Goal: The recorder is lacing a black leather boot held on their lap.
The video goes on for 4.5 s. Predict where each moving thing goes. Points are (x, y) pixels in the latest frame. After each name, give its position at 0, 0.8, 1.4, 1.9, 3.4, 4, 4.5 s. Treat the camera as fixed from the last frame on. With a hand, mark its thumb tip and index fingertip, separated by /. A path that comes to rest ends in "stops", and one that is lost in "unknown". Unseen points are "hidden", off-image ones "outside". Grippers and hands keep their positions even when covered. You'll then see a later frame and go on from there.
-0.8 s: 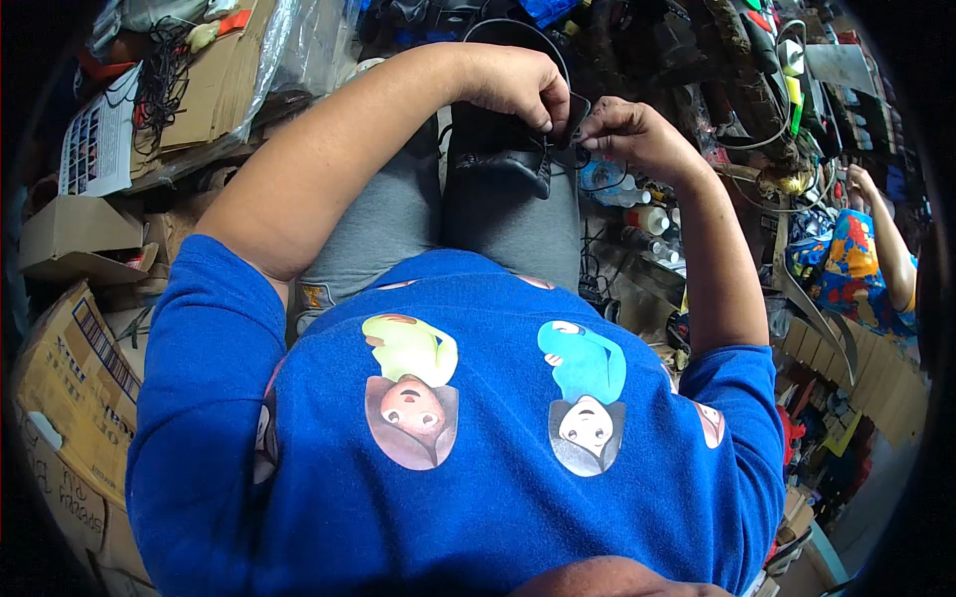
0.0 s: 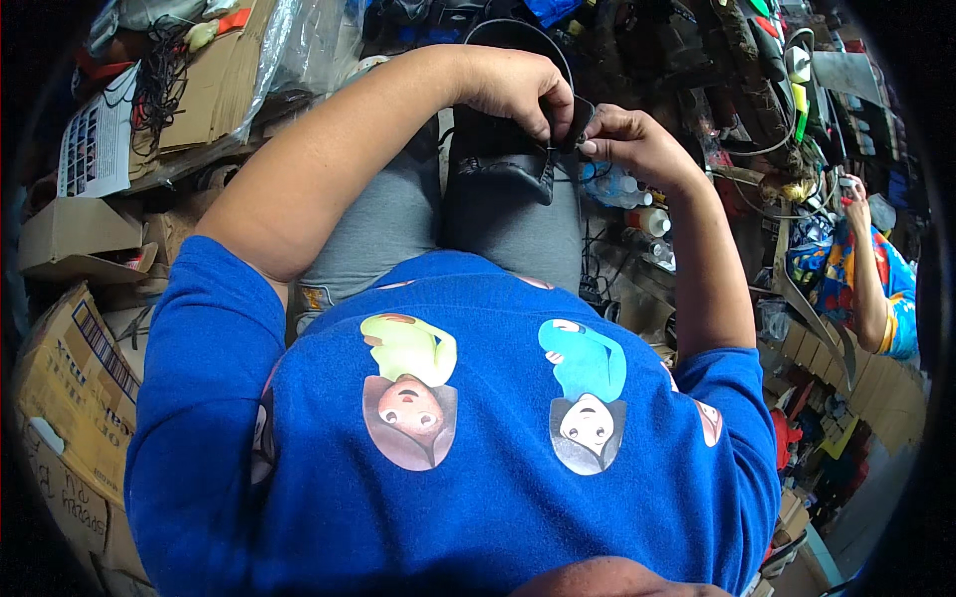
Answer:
black leather boot: (503, 131) (508, 137) (514, 137) (518, 132) (509, 130) (493, 106) (492, 116)
black shoelace: (551, 157) (566, 175) (578, 175) (576, 168) (553, 149) (474, 90) (395, 112)
left hand: (543, 141)/(554, 139) (545, 145)/(555, 142) (552, 143)/(563, 143) (558, 139)/(559, 139) (540, 138)/(558, 135) (428, 44)/(451, 24) (251, 87)/(279, 46)
right hand: (584, 152)/(578, 144) (604, 150)/(590, 142) (607, 163)/(595, 150) (603, 156)/(592, 146) (584, 148)/(574, 143) (542, 143)/(535, 129) (572, 134)/(507, 89)

